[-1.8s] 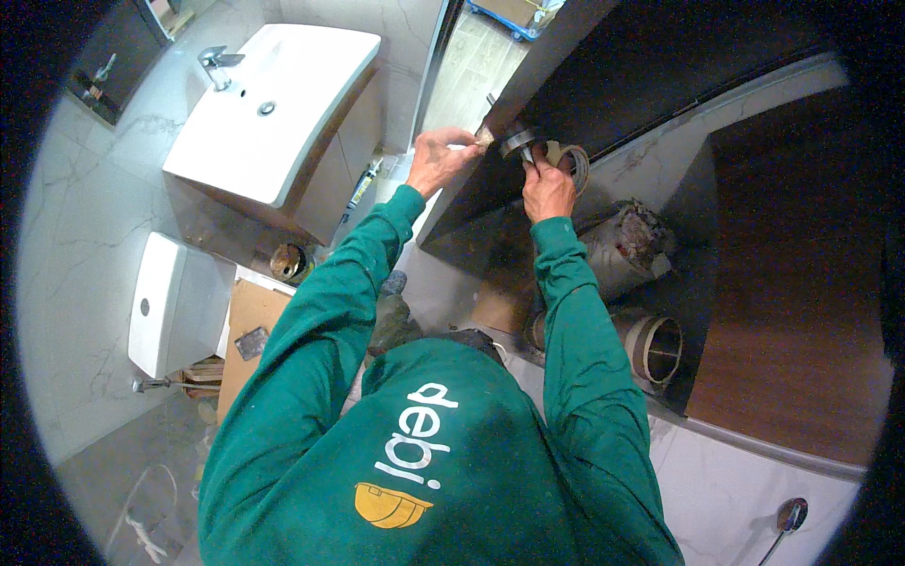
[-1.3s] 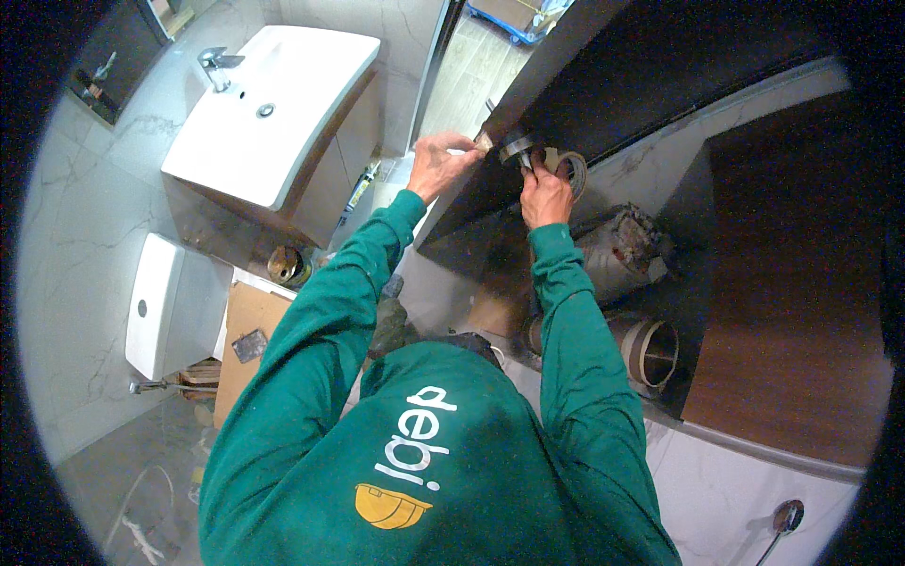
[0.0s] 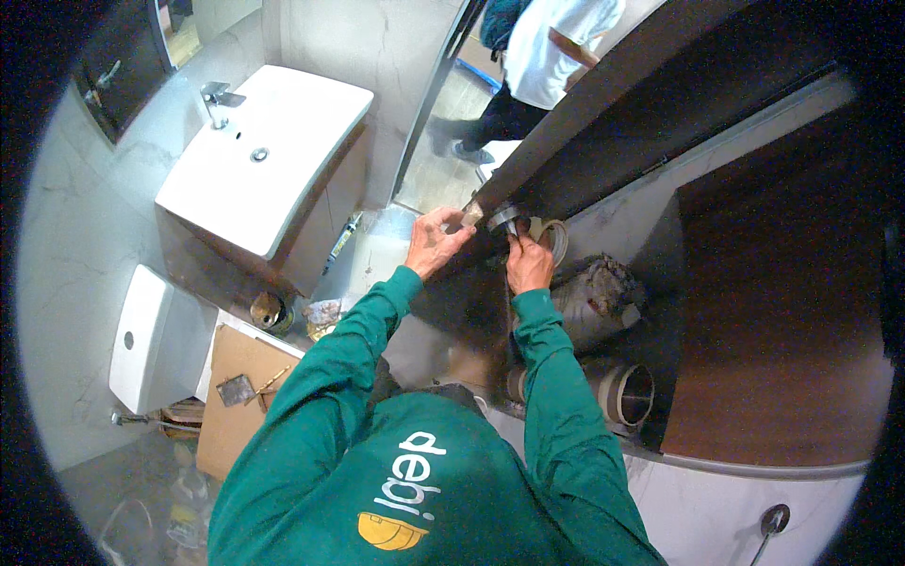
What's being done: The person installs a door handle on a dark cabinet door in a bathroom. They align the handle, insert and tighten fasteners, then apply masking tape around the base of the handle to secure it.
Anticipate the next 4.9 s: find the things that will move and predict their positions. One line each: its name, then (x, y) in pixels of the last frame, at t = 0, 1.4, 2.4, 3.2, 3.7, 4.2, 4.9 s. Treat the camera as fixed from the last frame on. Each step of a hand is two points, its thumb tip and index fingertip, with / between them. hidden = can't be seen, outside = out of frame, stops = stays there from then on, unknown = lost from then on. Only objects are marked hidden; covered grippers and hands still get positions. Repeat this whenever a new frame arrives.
dark wooden door with chrome handle: (587, 153) (574, 169) (571, 169) (566, 226) stops
roll of masking tape: (552, 241) (553, 242) (560, 248) (555, 323) (501, 356) (484, 366) (499, 336)
left hand: (471, 228)/(460, 219) (465, 224)/(459, 224) (473, 235)/(471, 230) (461, 292)/(462, 291) (490, 355)/(491, 348) (475, 355)/(475, 344) (417, 291)/(454, 296)
right hand: (511, 240)/(515, 226) (513, 240)/(518, 224) (524, 252)/(530, 234) (544, 334)/(559, 299) (495, 363)/(499, 334) (480, 364)/(479, 362) (483, 327)/(488, 312)

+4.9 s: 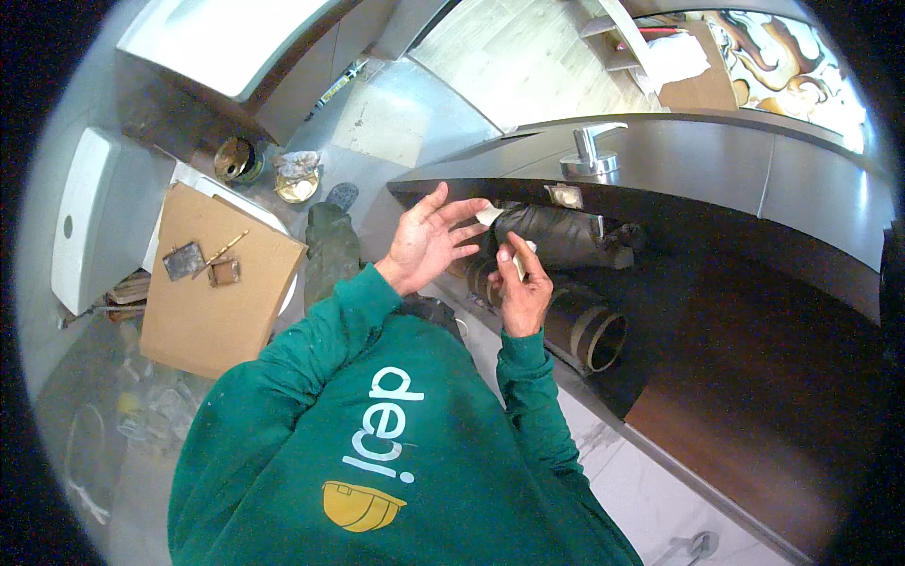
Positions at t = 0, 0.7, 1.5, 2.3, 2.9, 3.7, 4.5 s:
roll of masking tape: (518, 265) (557, 248) (563, 266) (556, 263) (549, 271) (572, 265) (576, 270)
small piece of masking tape: (488, 216) (505, 237) (499, 264) (505, 264) (499, 261) (532, 257) (563, 241)
left hand: (439, 185)/(482, 203) (484, 216)/(496, 214) (506, 254)/(503, 251) (500, 228)/(503, 220) (499, 252)/(495, 251) (479, 211)/(484, 206) (505, 237)/(509, 214)
right hand: (504, 249)/(512, 232) (510, 243)/(511, 247) (505, 273)/(515, 268) (508, 266)/(512, 267) (502, 268)/(512, 267) (538, 263)/(537, 254) (551, 252)/(562, 244)

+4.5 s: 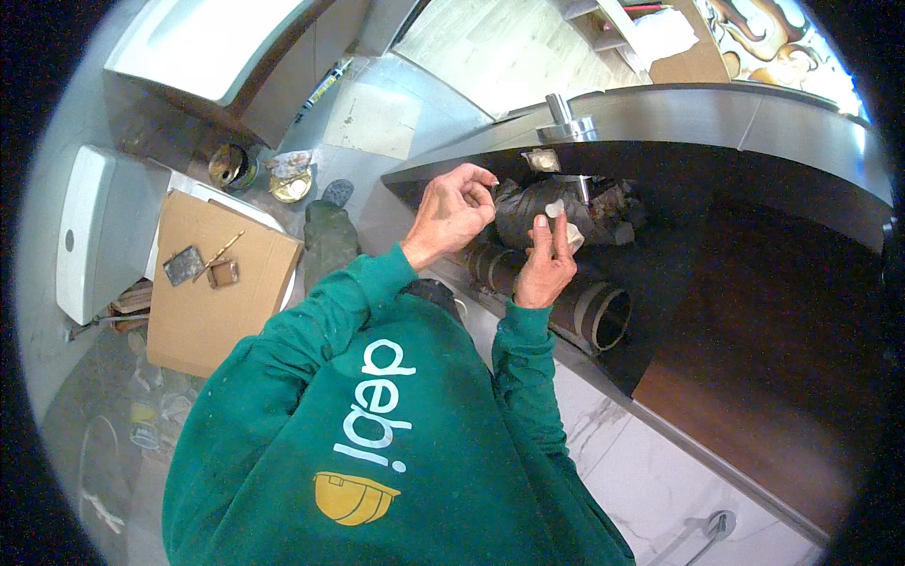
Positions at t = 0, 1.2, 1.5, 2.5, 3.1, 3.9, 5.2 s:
roll of masking tape: (568, 239) (557, 227) (551, 221) (579, 208) stops
small piece of masking tape: (553, 209) (522, 193) (520, 184) (534, 172) stops
left hand: (490, 208)/(493, 185) (510, 187)/(504, 168) (501, 180)/(496, 169) (522, 175)/(518, 172) (522, 171)/(518, 171) (524, 165)/(518, 168) (522, 162)/(515, 168)
right hand: (540, 222)/(552, 214) (507, 204)/(534, 191) (514, 203)/(527, 197) (534, 180)/(541, 182) stops

